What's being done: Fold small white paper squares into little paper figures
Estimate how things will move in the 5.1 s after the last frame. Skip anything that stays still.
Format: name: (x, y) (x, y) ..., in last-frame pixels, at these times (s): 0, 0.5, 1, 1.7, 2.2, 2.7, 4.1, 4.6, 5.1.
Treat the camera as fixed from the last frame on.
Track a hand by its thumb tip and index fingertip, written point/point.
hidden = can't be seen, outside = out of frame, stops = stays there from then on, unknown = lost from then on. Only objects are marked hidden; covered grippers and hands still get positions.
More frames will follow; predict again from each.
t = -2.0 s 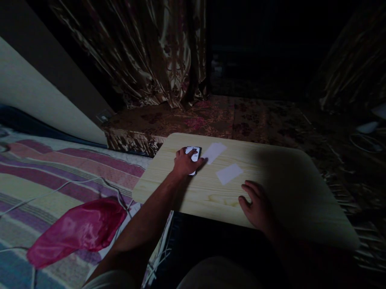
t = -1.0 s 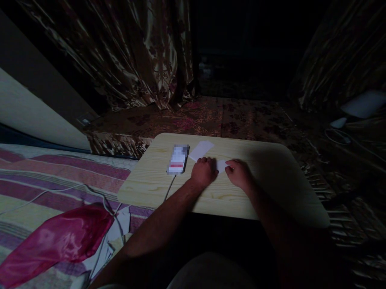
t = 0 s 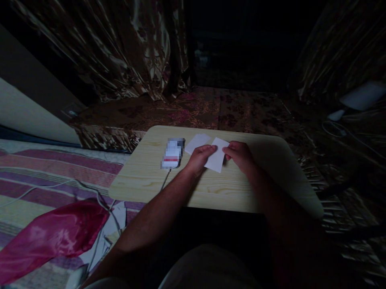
small white paper sheet: (217, 155) (219, 143) (217, 147) (220, 153) (219, 151) (219, 152) (221, 148) stops
left hand: (216, 147)/(218, 151) (218, 137)/(214, 139) (211, 140)/(209, 139) (215, 144)/(215, 141) (215, 143)/(214, 140) (216, 142)/(215, 139) (223, 147)/(220, 141) stops
right hand: (223, 149)/(226, 153) (223, 141)/(223, 141) (219, 147)/(221, 149) (223, 147)/(224, 146) (223, 146)/(222, 145) (223, 145)/(223, 145) stops

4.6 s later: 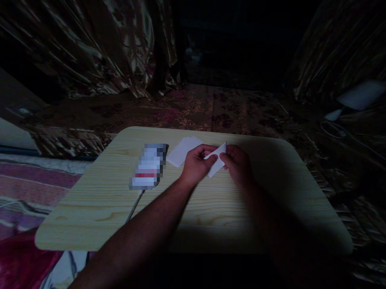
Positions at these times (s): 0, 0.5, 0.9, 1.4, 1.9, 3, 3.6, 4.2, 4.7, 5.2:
right hand: (220, 154)/(221, 152) (221, 153)/(222, 152) (219, 159)/(215, 154) (216, 161)/(214, 153) (218, 157)/(217, 153) (221, 153)/(222, 155) (221, 153)/(222, 156) (223, 152)/(224, 157) (225, 150)/(225, 157) (227, 149)/(226, 156)

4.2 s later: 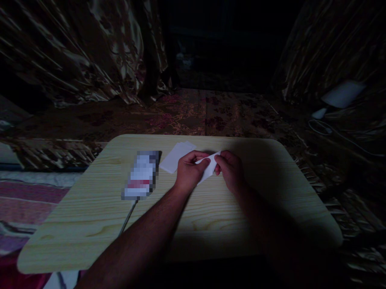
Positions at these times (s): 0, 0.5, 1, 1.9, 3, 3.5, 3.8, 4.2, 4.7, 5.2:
left hand: (211, 160)/(209, 157) (211, 159)/(208, 157) (211, 160)/(209, 157) (212, 161)/(210, 158) (213, 161)/(209, 158) (212, 162)/(209, 159) (211, 162)/(208, 159) (209, 159)/(207, 156) (207, 157)/(205, 155) (205, 155)/(203, 152)

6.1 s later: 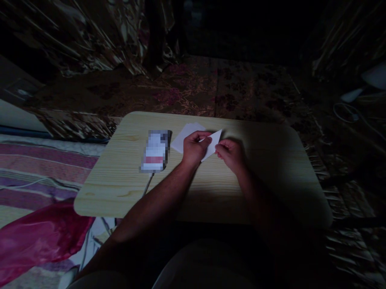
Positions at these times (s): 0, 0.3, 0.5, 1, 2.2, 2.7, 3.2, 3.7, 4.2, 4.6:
left hand: (212, 138)/(210, 135) (212, 138)/(209, 134) (212, 138)/(208, 130) (211, 138)/(208, 132) (216, 141)/(214, 137) (217, 142)/(215, 139) (218, 144)/(216, 141) (218, 143)/(216, 140) (214, 143)/(214, 139) (213, 142)/(212, 139)
right hand: (216, 146)/(217, 149) (215, 147)/(216, 150) (214, 148)/(216, 151) (214, 150)/(215, 154) (220, 144)/(219, 150) (222, 142)/(223, 149) (226, 140)/(226, 148) (222, 141)/(221, 142) (220, 142)/(219, 145) (220, 145)/(216, 144)

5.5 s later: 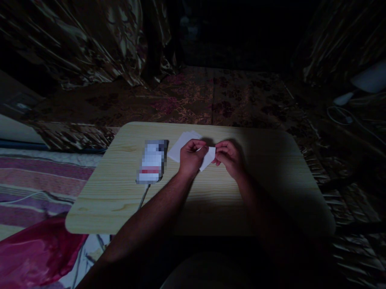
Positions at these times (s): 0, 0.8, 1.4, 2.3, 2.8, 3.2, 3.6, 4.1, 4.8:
small white paper sheet: (208, 157) (214, 161) stops
left hand: (209, 147)/(205, 144) (213, 150)/(211, 146) (213, 149)/(209, 146) (213, 150)/(209, 147) (213, 150)/(210, 147) (214, 150)/(210, 148) (214, 151)/(211, 148) (215, 152)/(212, 146) (212, 150)/(210, 152)

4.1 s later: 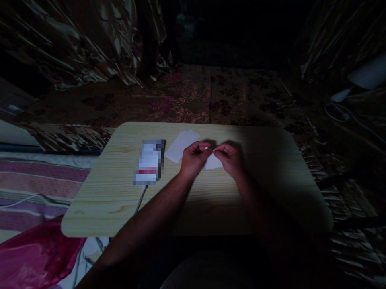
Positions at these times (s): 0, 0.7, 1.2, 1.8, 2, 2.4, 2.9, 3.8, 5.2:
small white paper sheet: (212, 161) (210, 161) (211, 161) (212, 161) (213, 160) (213, 159) (214, 156) (216, 169) (211, 165)
left hand: (213, 151)/(210, 145) (209, 149)/(207, 151) (209, 147)/(206, 154) (210, 147)/(207, 153) (211, 146)/(207, 154) (211, 146)/(206, 155) (209, 146)/(206, 154) (212, 164)/(209, 164) (209, 170)/(206, 169)
right hand: (214, 152)/(214, 153) (213, 153)/(214, 155) (214, 153)/(215, 155) (215, 152)/(217, 154) (216, 151)/(218, 153) (217, 150)/(218, 152) (218, 149)/(220, 151) (222, 162)/(222, 161) (216, 161)/(220, 161)

